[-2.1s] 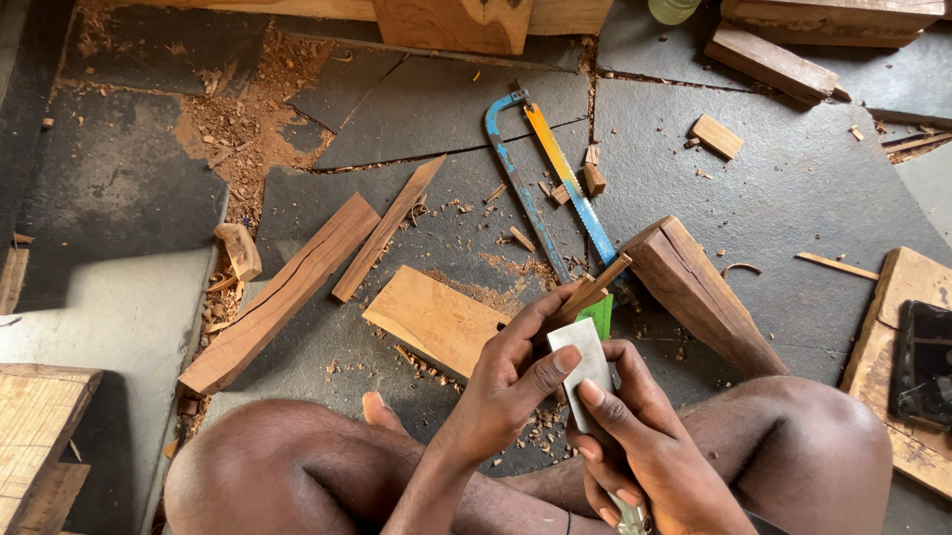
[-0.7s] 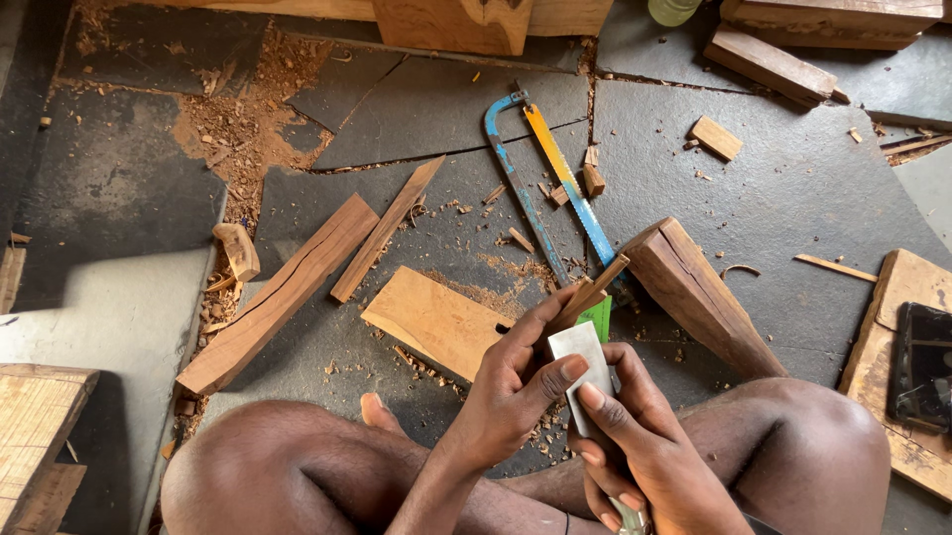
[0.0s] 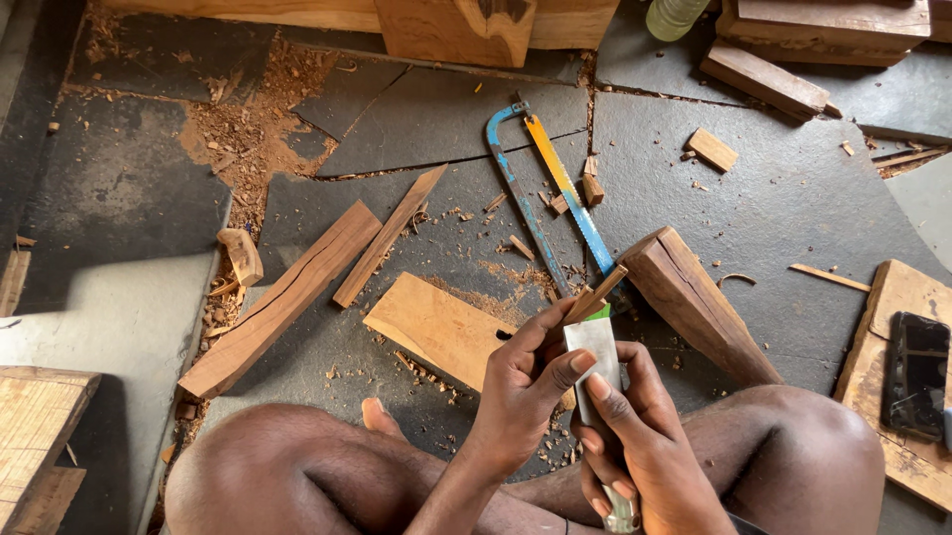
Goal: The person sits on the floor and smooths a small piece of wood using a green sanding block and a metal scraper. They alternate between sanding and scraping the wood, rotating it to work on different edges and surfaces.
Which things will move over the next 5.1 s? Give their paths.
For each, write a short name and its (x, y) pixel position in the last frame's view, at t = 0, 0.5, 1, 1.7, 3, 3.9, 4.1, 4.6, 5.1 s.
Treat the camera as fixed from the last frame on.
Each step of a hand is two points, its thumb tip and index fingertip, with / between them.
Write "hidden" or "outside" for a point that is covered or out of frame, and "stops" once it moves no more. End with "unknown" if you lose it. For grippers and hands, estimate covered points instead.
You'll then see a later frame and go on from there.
small thin carved wood piece: (586, 305) (564, 295) (585, 300) (586, 299) (575, 306) stops
left hand: (585, 354)/(580, 301) (576, 359)/(557, 290) (582, 367)/(574, 292) (584, 369)/(576, 295) (584, 357)/(577, 308) (579, 362)/(574, 294) (585, 364)/(576, 302) (580, 365)/(575, 295) (582, 367)/(573, 304)

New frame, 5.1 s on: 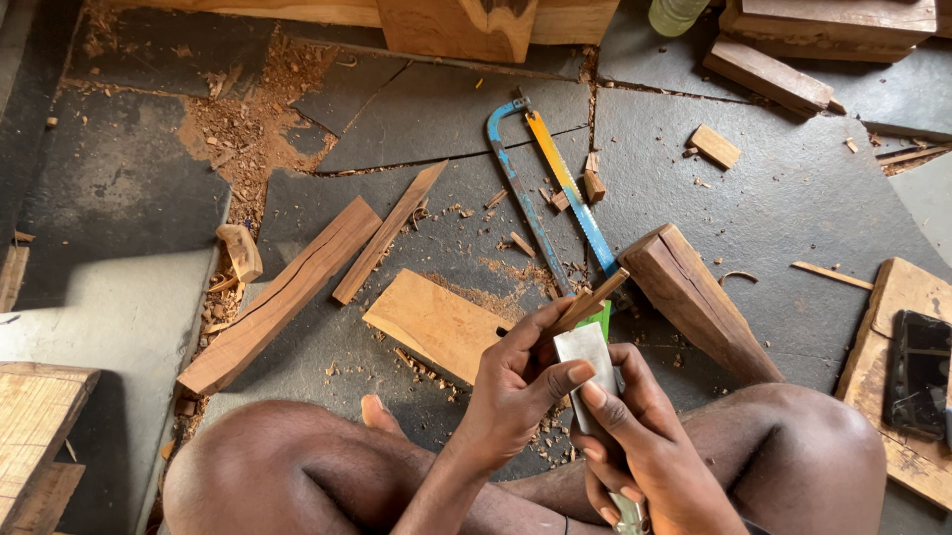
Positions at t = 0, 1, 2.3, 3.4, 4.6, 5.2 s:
wide metal chisel with wooden handle: (597, 398) (596, 394) (577, 399) (590, 407) (589, 393) (618, 380)
small thin carved wood piece: (583, 306) (576, 306) (567, 301) (581, 308) (559, 308) (551, 313)
left hand: (584, 367)/(575, 303) (585, 353)/(575, 306) (564, 346)/(570, 299) (581, 376)/(579, 308) (533, 324)/(572, 307) (550, 329)/(563, 320)
right hand: (593, 383)/(579, 367) (592, 368)/(582, 361) (575, 386)/(563, 370) (582, 398)/(568, 385) (584, 377)/(586, 364) (617, 342)/(614, 334)

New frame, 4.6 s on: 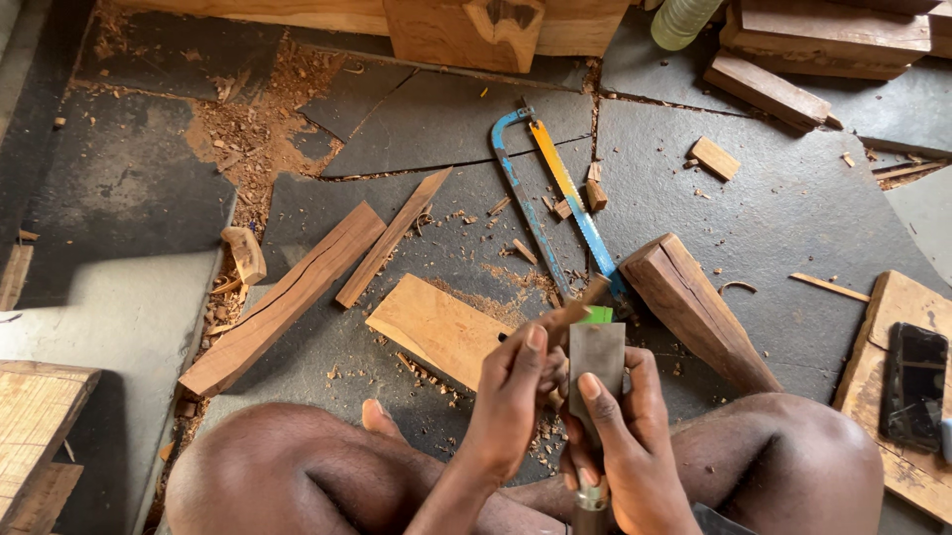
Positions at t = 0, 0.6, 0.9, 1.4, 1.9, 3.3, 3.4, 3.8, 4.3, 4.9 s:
wide metal chisel with wooden handle: (595, 398) (624, 386) (618, 387) (655, 379) (688, 376) (592, 427) (592, 427) (596, 421) (598, 418) (581, 425)
small thin carved wood piece: (567, 314) (559, 318) (556, 326) (558, 350) (619, 351) (590, 327) (589, 327) (589, 326) (586, 325) (572, 320)
left hand: (540, 329)/(580, 312) (558, 335)/(569, 325) (563, 340)/(559, 327) (567, 359)/(561, 348) (582, 389)/(605, 355) (581, 389)/(590, 313) (577, 387)/(587, 316) (578, 377)/(592, 321) (577, 374)/(591, 332) (591, 391)/(589, 318)
right hand: (591, 383)/(593, 370) (624, 349)/(620, 341) (588, 363)/(602, 344) (631, 352)/(641, 330) (656, 348)/(680, 327) (589, 411)/(562, 388) (591, 412)/(562, 387) (599, 399)/(572, 382) (601, 402)/(576, 382) (578, 412)/(571, 379)

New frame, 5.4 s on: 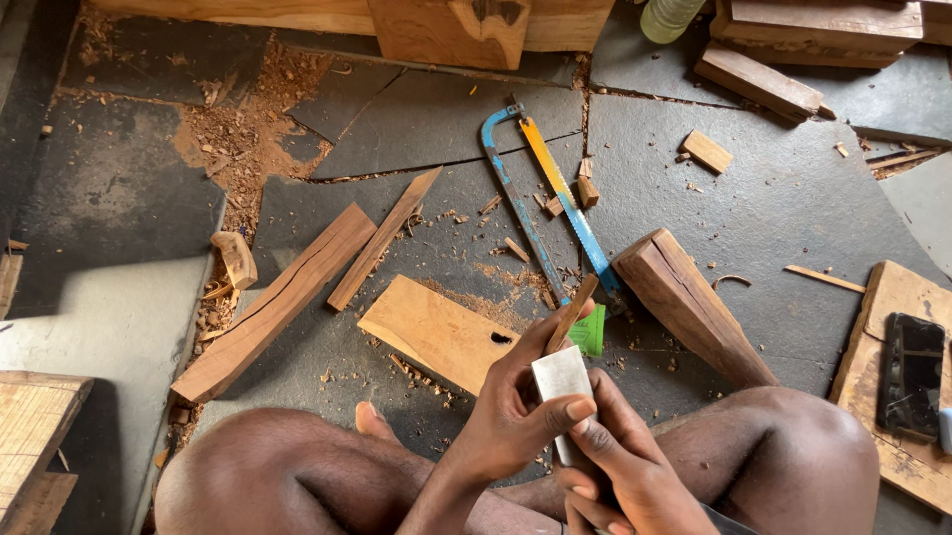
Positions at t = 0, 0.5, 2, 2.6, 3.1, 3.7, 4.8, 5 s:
wide metal chisel with wooden handle: (576, 424) (577, 424) (634, 410) (610, 405) (585, 407) (591, 410) (585, 428) (585, 428)
small thin carved wood piece: (567, 320) (570, 319) (566, 324) (552, 329) (540, 333) (542, 327) (573, 341) (573, 341)
left hand: (585, 402)/(578, 313) (586, 406)/(571, 309) (543, 343)/(591, 331) (546, 345)/(570, 342) (553, 356)/(567, 336) (535, 339)/(563, 311) (560, 402)/(581, 308) (562, 398)/(584, 305)
right hand: (578, 410)/(558, 370) (579, 413)/(560, 367) (631, 378)/(648, 375) (621, 362)/(582, 371) (576, 376)/(563, 388) (595, 384)/(565, 358) (590, 414)/(552, 381) (590, 413)/(557, 381)

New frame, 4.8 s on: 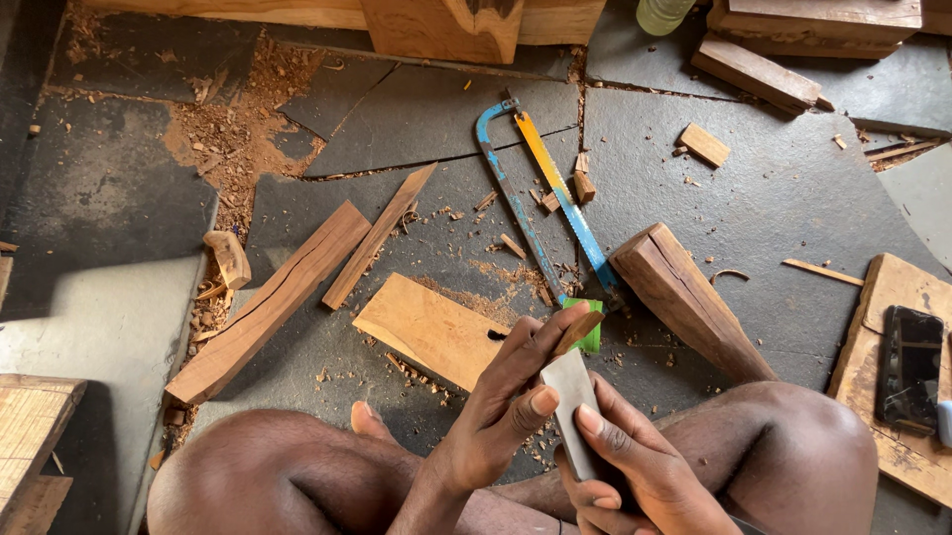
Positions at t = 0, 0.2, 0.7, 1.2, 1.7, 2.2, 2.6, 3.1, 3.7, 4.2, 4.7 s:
wide metal chisel with wooden handle: (580, 427) (580, 427) (587, 424) (591, 421) (593, 417) (591, 421) (608, 407) (632, 376) (637, 388) (593, 404) (560, 429)
small thin carved wood piece: (567, 340) (567, 340) (572, 343) (573, 342) (572, 343) (531, 328) (531, 340) (580, 353) (540, 361) (520, 347) (508, 304)
left hand: (553, 402)/(574, 306) (556, 397)/(578, 304) (558, 388)/(580, 314) (563, 376)/(590, 319) (569, 372)/(586, 321) (519, 333)/(554, 308) (513, 331)/(558, 313) (560, 367)/(590, 352) (541, 377)/(548, 360) (513, 330)/(523, 339) (506, 313)/(520, 270)
right hand: (585, 413)/(547, 380) (585, 412)/(552, 380) (595, 414)/(556, 379) (597, 401)/(565, 366) (599, 391)/(573, 369) (586, 397)/(582, 381) (613, 370)/(604, 371) (582, 355)/(628, 328) (606, 363)/(600, 363) (572, 388)/(567, 398) (569, 402)/(542, 373)

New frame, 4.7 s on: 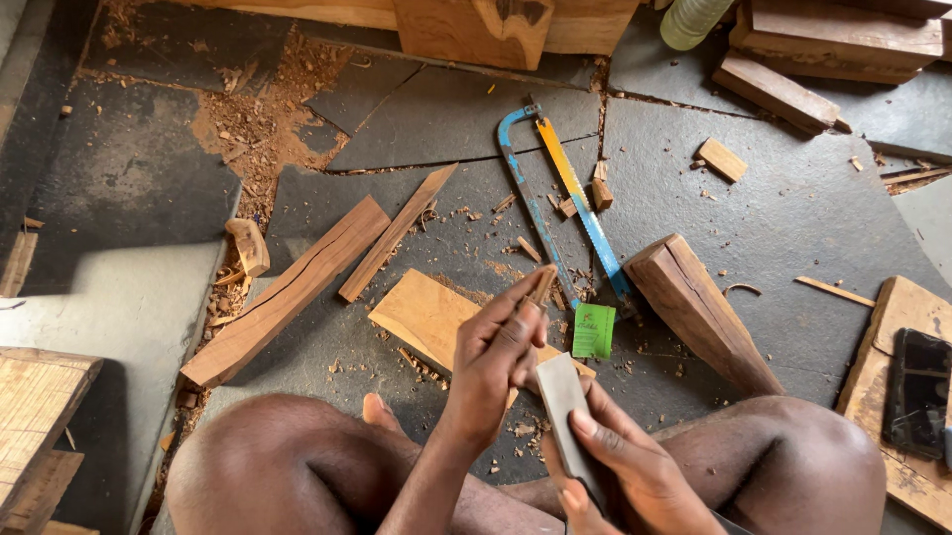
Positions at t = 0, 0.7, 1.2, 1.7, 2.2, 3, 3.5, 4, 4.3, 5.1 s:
wide metal chisel with wooden handle: (574, 431) (536, 445) (528, 451) (530, 451) (537, 446) (530, 449) stops
small thin carved wood piece: (531, 305) (520, 322) (526, 325) (524, 328) (517, 331) (520, 335) stops
left hand: (529, 313)/(544, 273) (502, 311)/(537, 259) (508, 314)/(534, 259) (484, 316)/(533, 301) (463, 303)/(526, 300) (454, 309)/(534, 309) (461, 314)/(532, 324) (446, 305)/(528, 302) (449, 303)/(535, 304) (455, 307)/(529, 321)
right hand: (585, 405)/(558, 376) (534, 431)/(512, 408) (534, 431)/(502, 413) (532, 432)/(506, 403) (538, 436)/(524, 402) (531, 435)/(521, 397) (531, 431)/(513, 413) (530, 438)/(513, 407) (526, 435)/(505, 405) (530, 435)/(508, 419)

